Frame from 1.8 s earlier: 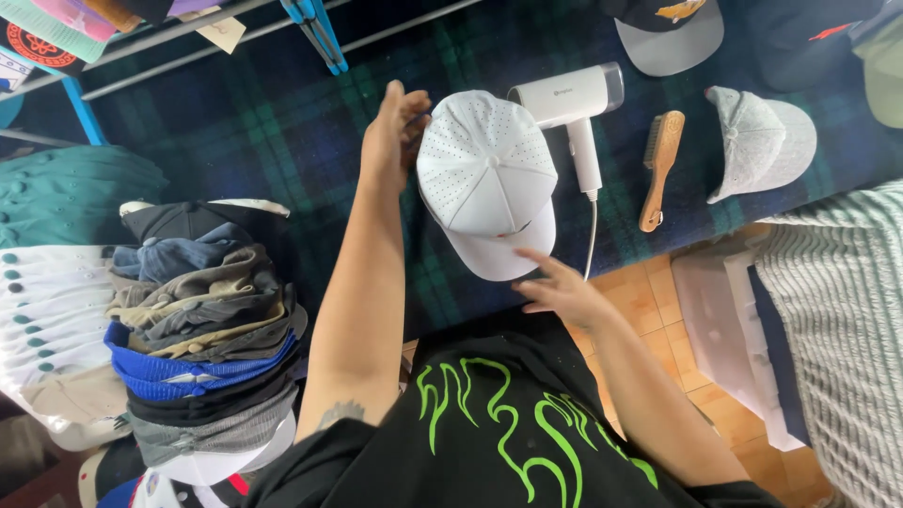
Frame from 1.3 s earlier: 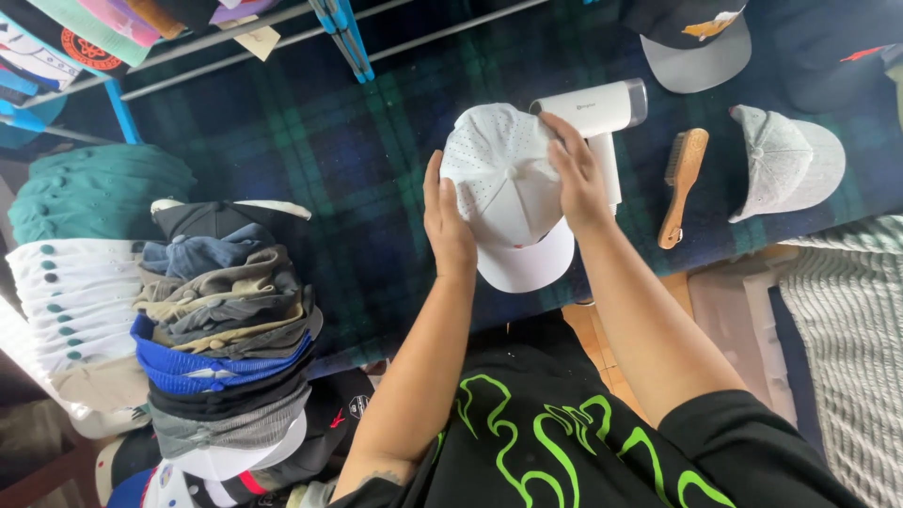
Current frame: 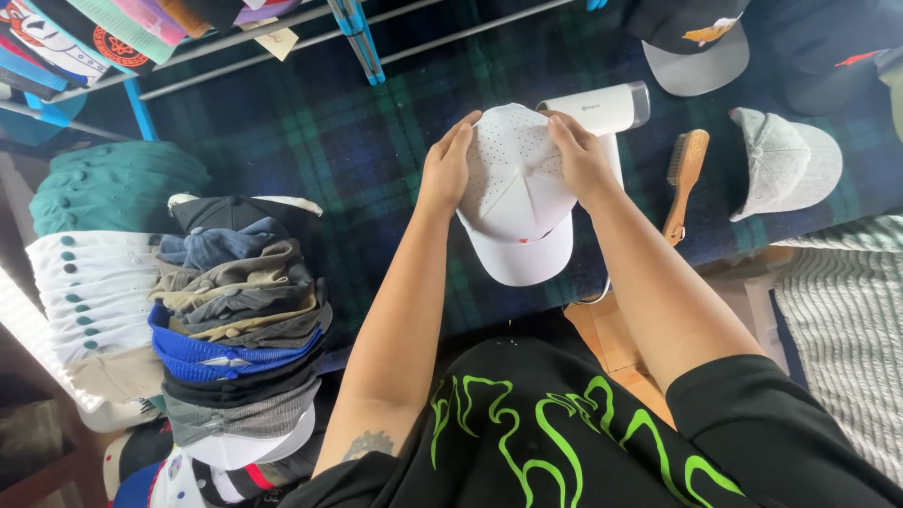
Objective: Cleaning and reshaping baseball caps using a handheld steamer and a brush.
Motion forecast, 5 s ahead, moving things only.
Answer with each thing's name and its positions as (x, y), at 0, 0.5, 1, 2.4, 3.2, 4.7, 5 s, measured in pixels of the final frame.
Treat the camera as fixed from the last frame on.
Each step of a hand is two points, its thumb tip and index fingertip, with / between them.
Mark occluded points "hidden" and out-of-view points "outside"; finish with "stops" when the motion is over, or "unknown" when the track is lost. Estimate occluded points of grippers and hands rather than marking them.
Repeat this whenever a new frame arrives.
white perforated baseball cap: (515, 192) (516, 194) (516, 195) (485, 192) (504, 200) (516, 190) (515, 194)
wooden bristle brush: (684, 181) (684, 181) (684, 181) (601, 253) (598, 184) (610, 174) (562, 149)
left hand: (463, 126)/(478, 113) (442, 194)/(448, 176) (482, 248)/(480, 244) (535, 272)/(525, 267) (545, 275)/(542, 274) (527, 279)/(478, 270) (514, 281)/(468, 266)
right hand: (551, 118)/(540, 117) (585, 171)/(575, 157) (566, 221)/(560, 222) (654, 260)/(635, 257) (656, 215)/(648, 213) (635, 222)/(637, 189) (605, 186)/(602, 180)

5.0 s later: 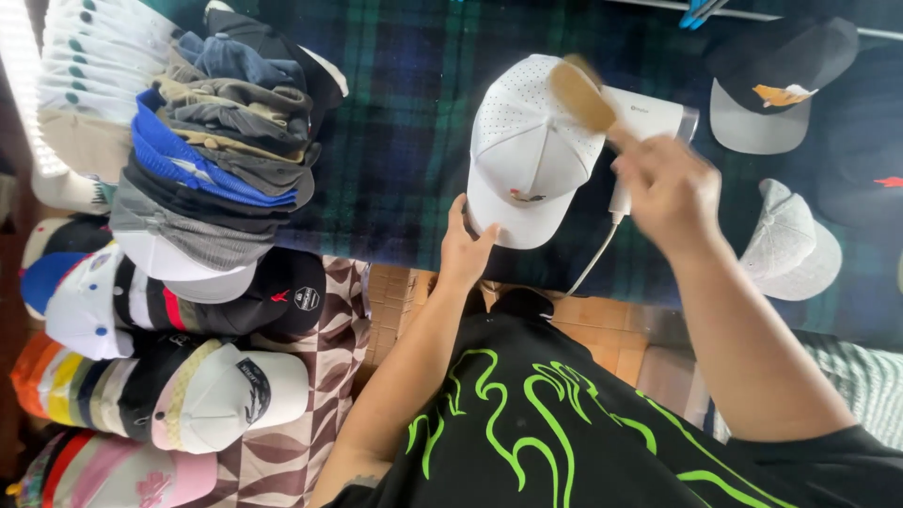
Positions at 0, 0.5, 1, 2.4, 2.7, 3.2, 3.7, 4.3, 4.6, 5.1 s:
wooden bristle brush: (597, 111) (529, 118) (504, 53) (626, 68) (636, 78) (587, 44) (641, 93) (634, 145) (618, 186) (611, 205)
left hand: (495, 226)/(459, 196) (482, 229)/(461, 198) (468, 238)/(455, 210) (445, 216)/(443, 206) (461, 194)/(458, 189) (484, 204)/(471, 201) (481, 215)/(467, 213) (483, 218)/(470, 216) (488, 221)/(473, 218) (482, 224)/(477, 219)
right hand: (620, 159)/(619, 152) (600, 150)/(583, 143) (541, 66)/(529, 55) (656, 52)/(648, 53) (679, 93)/(659, 87) (621, 75)/(616, 66) (659, 135)/(654, 108) (645, 193)/(646, 158) (619, 233)/(626, 200) (594, 252)/(617, 222)

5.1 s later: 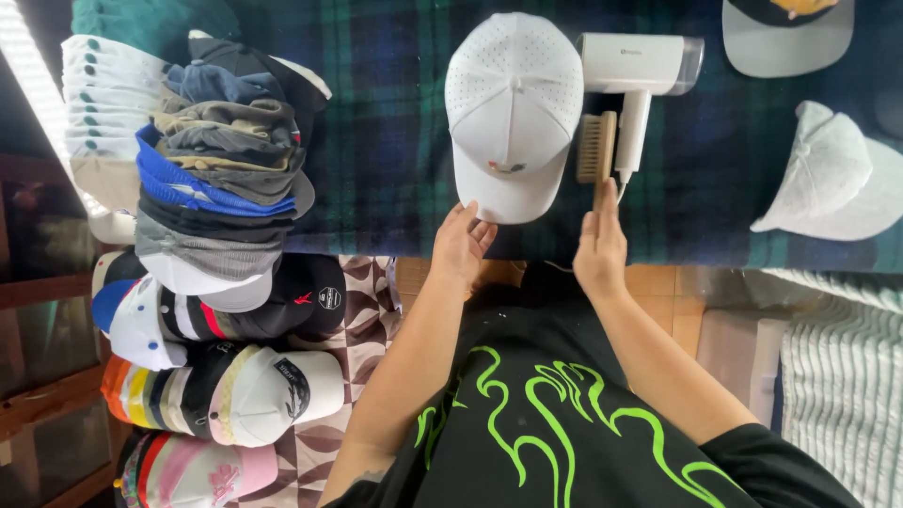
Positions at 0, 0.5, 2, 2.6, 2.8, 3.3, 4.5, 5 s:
wooden bristle brush: (600, 159) (588, 181) (508, 92) (446, 210) (445, 177) (487, 242) (545, 219) (564, 228)
left hand: (474, 202)/(472, 198) (450, 197)/(466, 195) (447, 216)/(472, 208) (440, 216)/(477, 208) (434, 221)/(480, 206) (425, 219)/(472, 205) stops
right hand: (592, 213)/(612, 177) (587, 234)/(594, 205) (543, 153)/(538, 112) (475, 216)/(477, 214) (465, 178)/(480, 174) (519, 243)/(508, 229) (575, 248)/(568, 222) (590, 266)/(593, 236)

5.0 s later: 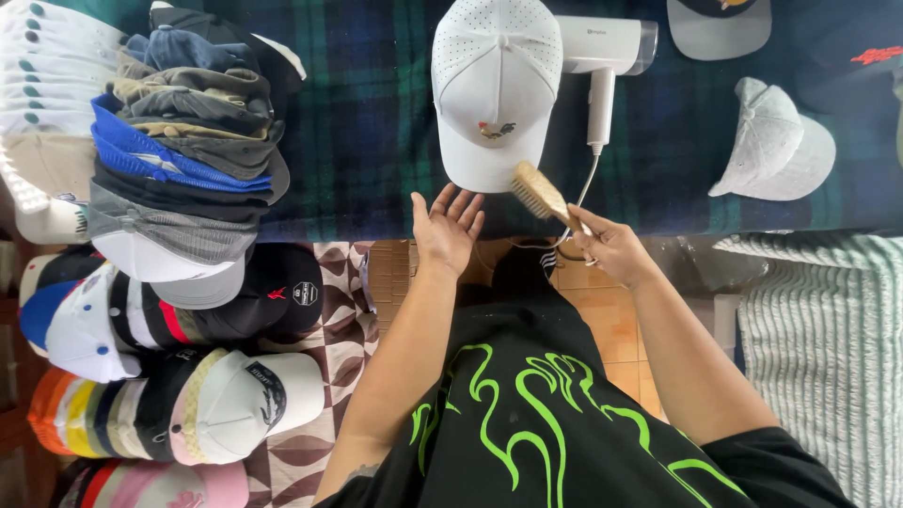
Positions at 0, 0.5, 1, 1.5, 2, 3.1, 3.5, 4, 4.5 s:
wooden bristle brush: (547, 200) (705, 91) (665, 162) (788, 21) (701, 66) outside outside outside outside
white handheld steamer: (605, 48) (605, 48) (605, 48) (605, 48) (605, 48) (605, 48) (605, 48) (605, 48) (614, 31)
left hand: (411, 191)/(452, 184) (419, 185)/(458, 186) (430, 178)/(468, 179) (426, 184)/(469, 183) (447, 185)/(492, 187) (406, 202)/(443, 183) (425, 181)/(454, 171) (465, 168)/(460, 171) (507, 168)/(482, 177)
right hand: (576, 234)/(576, 206) (568, 175)/(579, 154) (556, 270)/(559, 240) (565, 184)/(571, 158) (552, 232)/(553, 210) (496, 169)/(490, 160) (664, 172)/(676, 135) (625, 132)/(648, 79) (606, 94)/(615, 85)

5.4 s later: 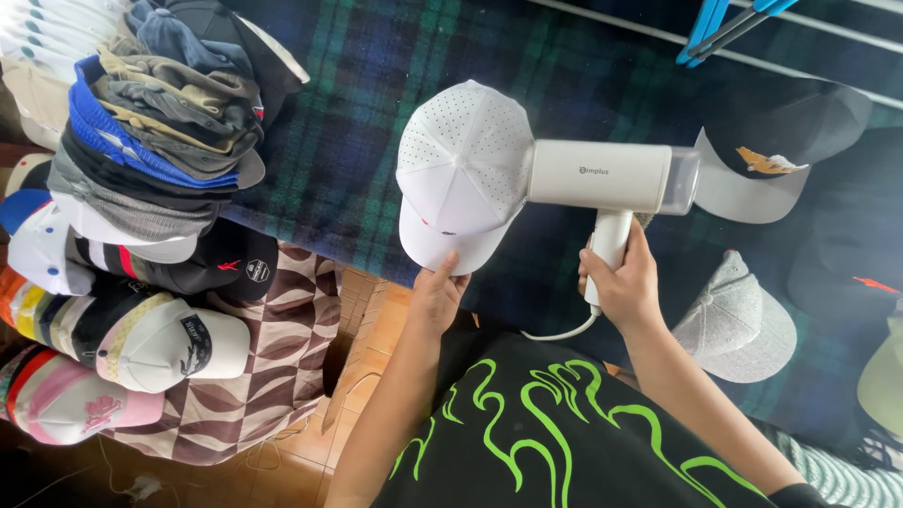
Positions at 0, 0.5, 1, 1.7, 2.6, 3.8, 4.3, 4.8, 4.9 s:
white handheld steamer: (610, 179) (609, 190) (616, 163) (510, 120) (606, 191) (515, 297) (417, 283) (342, 208) (337, 193)
left hand: (456, 247)/(445, 242) (448, 237)/(442, 237) (445, 235)/(445, 237) (432, 231)/(433, 238) (418, 224)/(412, 219) (415, 233)/(416, 224) (387, 212)/(419, 223) (348, 207)/(398, 222) (344, 206)/(396, 220)
right hand: (584, 252)/(613, 214) (586, 262)/(620, 224) (592, 248)/(631, 200) (570, 216)/(562, 134) (584, 263)/(606, 228) (466, 331)/(500, 313) (386, 317)/(416, 304) (320, 236)/(344, 236) (315, 224)/(343, 223)

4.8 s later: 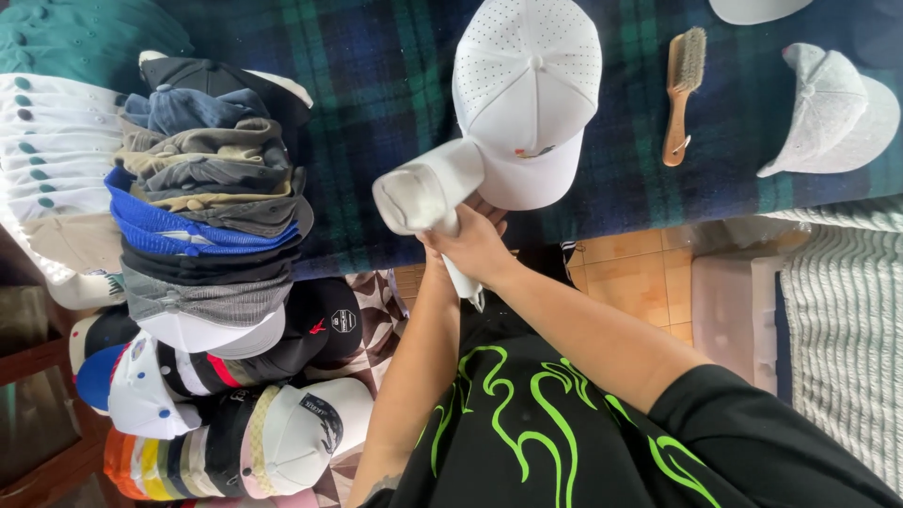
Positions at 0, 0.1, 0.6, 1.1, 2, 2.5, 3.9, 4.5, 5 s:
white handheld steamer: (430, 188) (418, 176) (501, 225) (618, 198) (625, 185) (587, 216) (514, 233) (653, 148) (626, 149)
left hand: (424, 194)/(468, 191) (417, 197)/(465, 191) (417, 190)/(473, 177) (435, 180)/(480, 176) (475, 189)/(489, 181) (477, 193)/(493, 192) (409, 191)/(458, 185) (463, 178)/(487, 176) (486, 189)/(484, 179)
right hand: (423, 227)/(438, 220) (412, 217)/(431, 209) (506, 275)/(514, 256) (587, 236)/(595, 234) (585, 210)/(587, 216) (542, 249)/(549, 241) (499, 258)/(509, 237) (617, 179)/(612, 181) (595, 190)/(625, 178)

